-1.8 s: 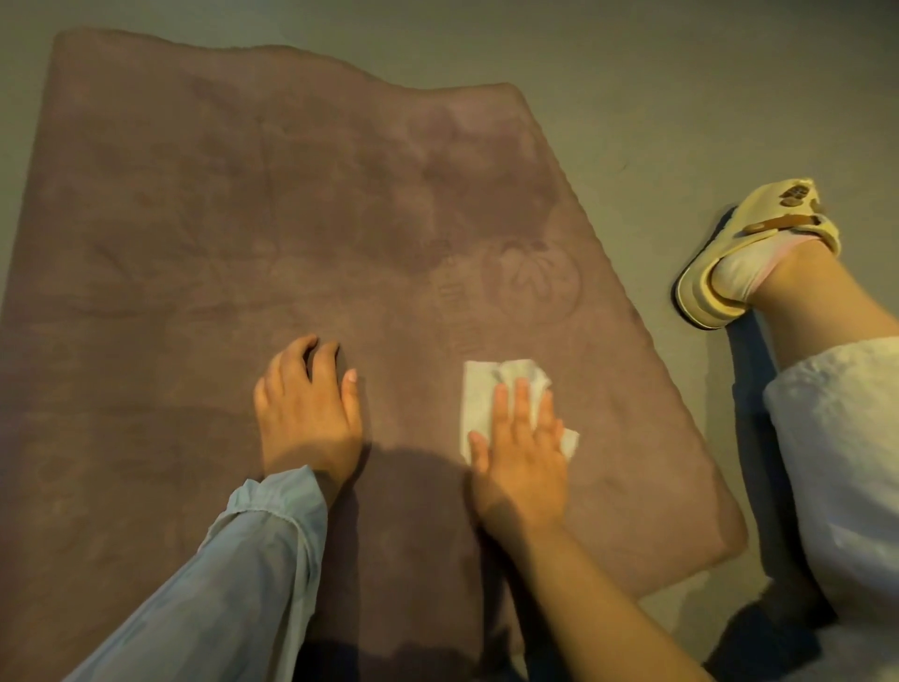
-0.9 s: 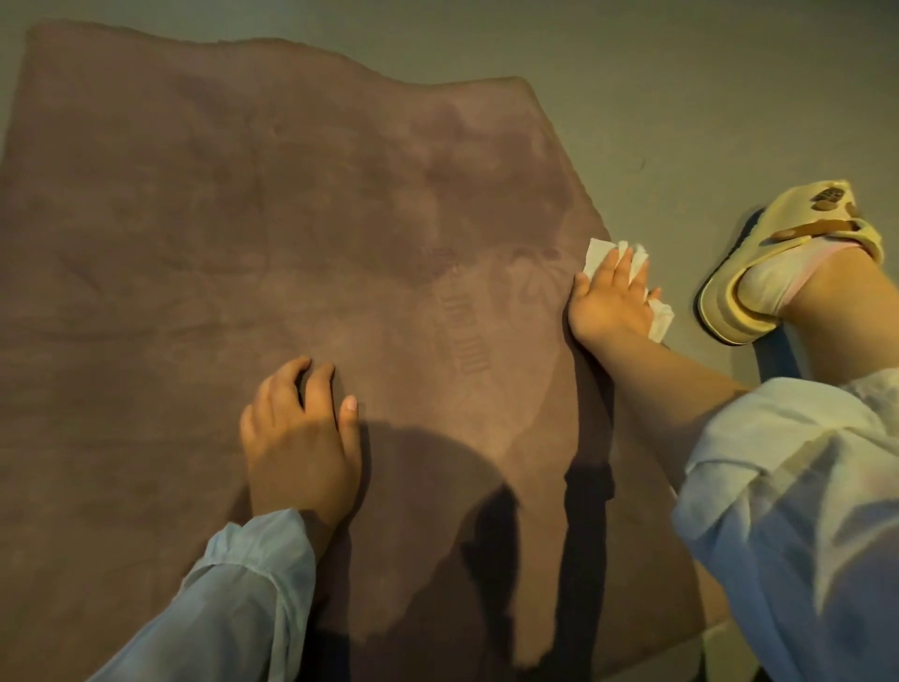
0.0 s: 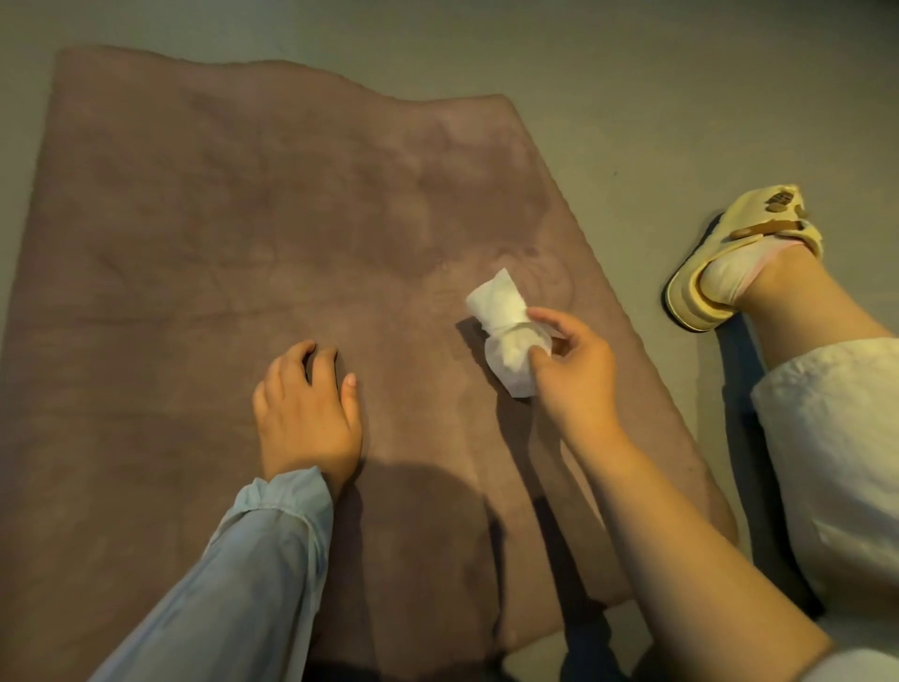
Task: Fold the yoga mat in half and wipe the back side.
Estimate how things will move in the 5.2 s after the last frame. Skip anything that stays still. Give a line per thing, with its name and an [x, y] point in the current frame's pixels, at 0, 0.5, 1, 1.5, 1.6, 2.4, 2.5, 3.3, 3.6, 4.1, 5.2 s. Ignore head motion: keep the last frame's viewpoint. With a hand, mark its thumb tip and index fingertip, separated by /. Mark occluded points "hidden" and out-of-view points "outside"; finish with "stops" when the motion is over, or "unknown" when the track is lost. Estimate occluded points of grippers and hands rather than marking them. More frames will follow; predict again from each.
white wet wipe: [511, 332] [472, 315] [555, 309] [551, 328] [485, 353] [488, 424] [453, 461] [500, 521] [362, 607] [344, 390] [290, 611]
left hand: [341, 382]/[322, 359] [345, 377]/[323, 357] [340, 381]/[321, 356] [345, 376]/[325, 356] [342, 378]/[323, 356] [341, 379]/[321, 358] [341, 379]/[320, 356] [367, 479]/[380, 426] [234, 469]/[246, 412] [154, 448]/[159, 401] [153, 450]/[158, 400]
right hand: [536, 348]/[521, 312] [452, 352]/[460, 314] [539, 323]/[552, 287] [516, 340]/[524, 305] [452, 369]/[452, 326] [456, 438]/[462, 390] [410, 496]/[421, 435] [469, 542]/[490, 478] [308, 652]/[327, 569] [288, 371]/[309, 314] outside

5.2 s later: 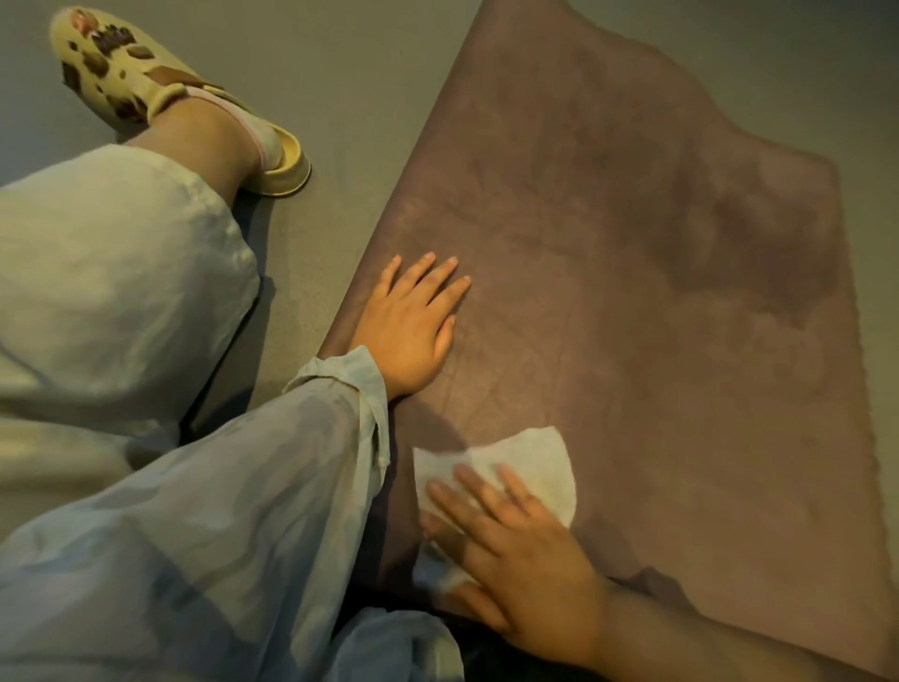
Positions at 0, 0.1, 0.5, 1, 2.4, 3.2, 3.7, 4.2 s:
white wet wipe: [494, 495] [509, 484] [589, 243] [418, 425] [458, 510] [603, 466] [776, 531] [646, 616]
left hand: [447, 317]/[458, 281] [446, 318]/[457, 282] [447, 318]/[456, 290] [388, 303]/[434, 271] [420, 349]/[451, 321] [530, 419]/[528, 390] [564, 441]/[573, 386] [641, 567]/[665, 516]
right hand: [453, 594]/[422, 526] [473, 561]/[445, 501] [548, 263]/[558, 221] [387, 492]/[350, 442] [424, 578]/[394, 533] [557, 486]/[563, 434] [742, 518]/[768, 487] [631, 671]/[626, 612]

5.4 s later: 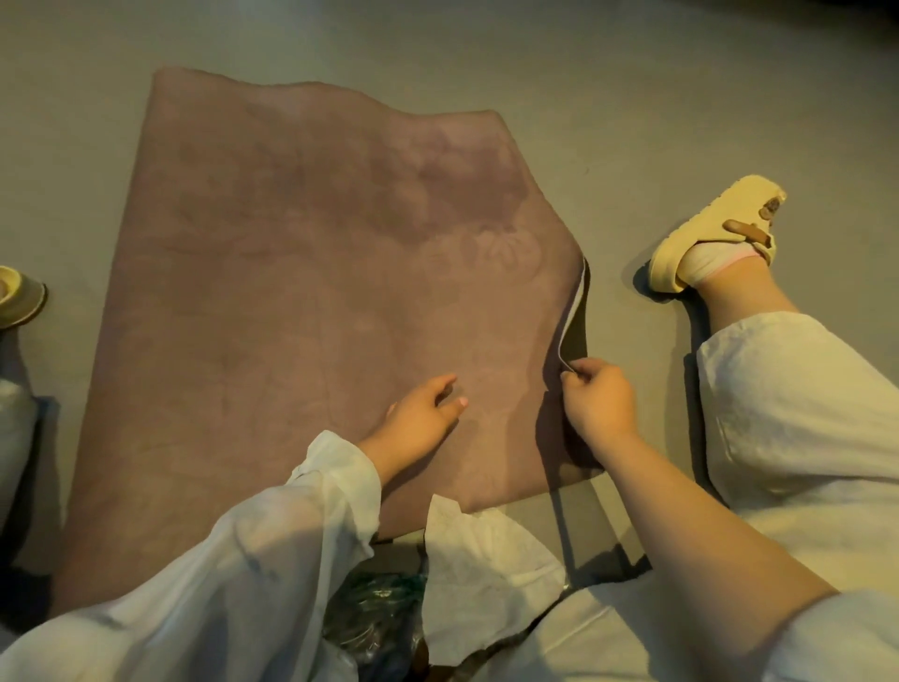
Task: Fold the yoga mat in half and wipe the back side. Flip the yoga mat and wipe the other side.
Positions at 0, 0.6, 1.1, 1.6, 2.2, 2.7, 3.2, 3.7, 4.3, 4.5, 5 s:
mauve and black yoga mat: [330, 302] [302, 288] [272, 312] [268, 309] [334, 289] [408, 234] [397, 219] [399, 222] [399, 220] [398, 220] [423, 34]
left hand: [463, 396]/[454, 371] [275, 273]/[277, 264] [99, 360]/[100, 358] [110, 387]/[130, 436] [251, 379]/[244, 386] [323, 281]/[286, 242] [404, 452]/[383, 372] [379, 378]/[384, 324] [376, 385]/[382, 334] [315, 404]/[329, 336] outside
right hand: [569, 369]/[563, 365] [279, 380]/[266, 356] [332, 367]/[376, 353] [336, 380]/[381, 401] [441, 377]/[443, 354] [468, 330]/[482, 325] [469, 326]/[463, 339] [459, 336]/[515, 258] [434, 384]/[396, 342] [435, 388]/[395, 338] outside

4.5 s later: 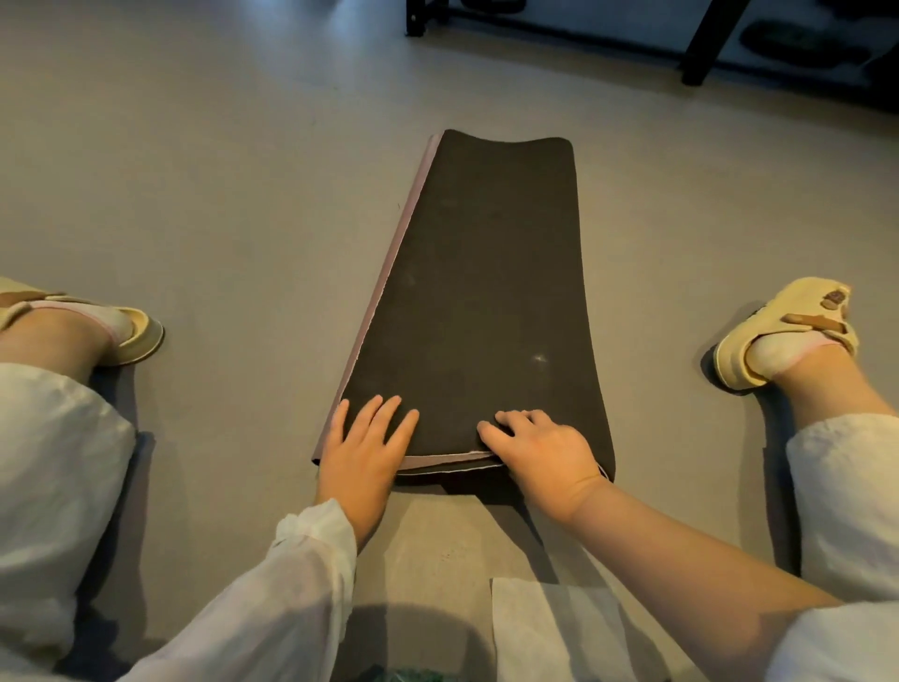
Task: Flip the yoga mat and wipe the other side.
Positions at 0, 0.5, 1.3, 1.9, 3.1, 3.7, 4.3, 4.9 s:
mauve and black yoga mat: [480, 298] [542, 151] outside [656, 56] [538, 317] [642, 415] [642, 409] [548, 368]
left hand: [389, 473]/[411, 407] [400, 110]/[435, 9] unknown
right hand: [511, 473]/[476, 417] [739, 16]/outside unknown

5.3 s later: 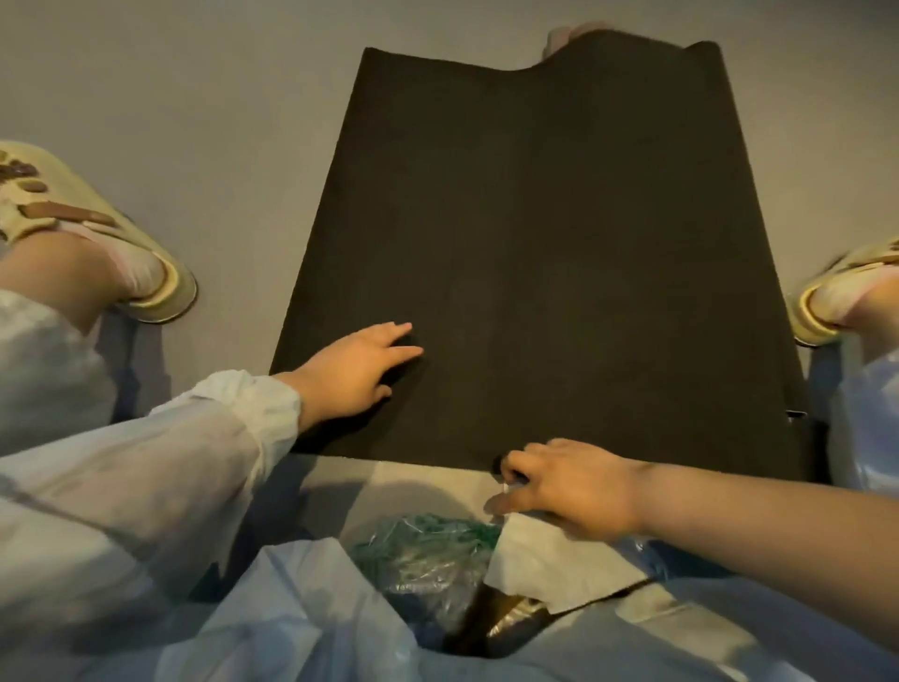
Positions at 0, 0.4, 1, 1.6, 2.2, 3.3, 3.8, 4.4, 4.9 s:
white wet wipe: [565, 560] [536, 523] [423, 312] [401, 308] [377, 318] [371, 138] [322, 231] [301, 295] [354, 167]
left hand: [392, 385]/[426, 336] [461, 400]/[476, 386] [391, 270]/[353, 250] [396, 299]/[408, 309] [388, 299]/[372, 267] [291, 305]/[301, 276] [295, 312]/[291, 266] [307, 279]/[298, 280] [301, 238]/[297, 202]
right hand: [533, 508]/[475, 494] [498, 468]/[501, 469] [447, 271]/[450, 282] [410, 285]/[416, 260] [390, 331]/[381, 327] [397, 165]/[390, 133] [328, 262]/[320, 228] [312, 325]/[295, 295] [365, 171]/[369, 149]

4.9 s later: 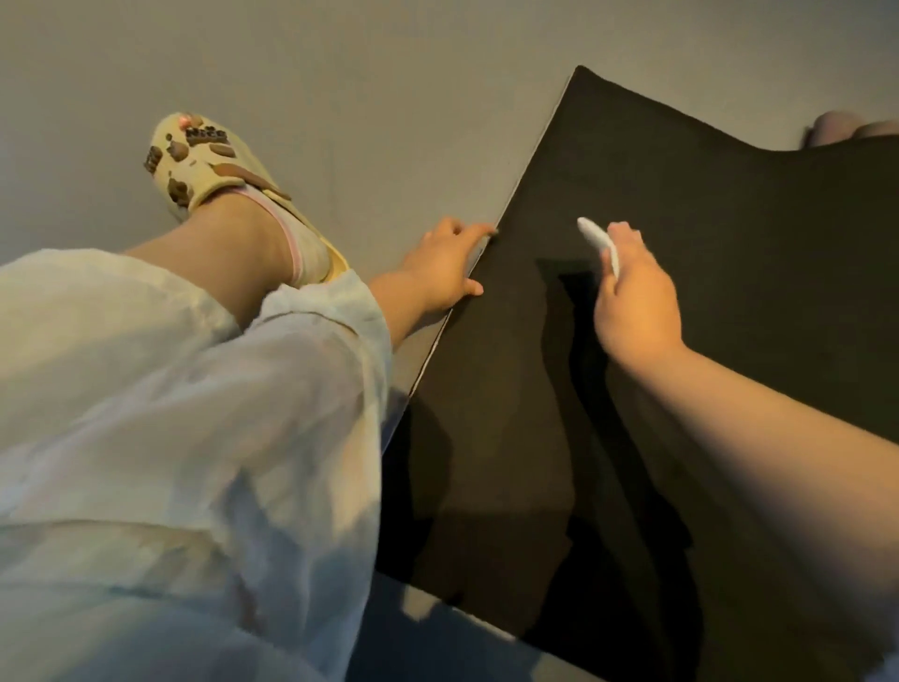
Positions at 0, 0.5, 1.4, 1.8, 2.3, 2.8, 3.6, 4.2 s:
white wet wipe: [600, 242] [437, 417] [601, 235] [506, 364] [424, 559] [621, 290] [487, 592] [706, 324]
left hand: [479, 284]/[487, 239] [461, 294]/[483, 262] [413, 387]/[469, 306] [415, 387]/[471, 303] [416, 384]/[471, 303] [410, 386]/[468, 305] [410, 383]/[470, 304] [488, 464]/[540, 358]
right hand: [606, 249]/[613, 218] [410, 453]/[398, 396] [610, 241]/[617, 218] [485, 394]/[477, 342] [441, 576]/[406, 557] [606, 302]/[615, 267] [491, 652]/[442, 605] [720, 331]/[715, 310]

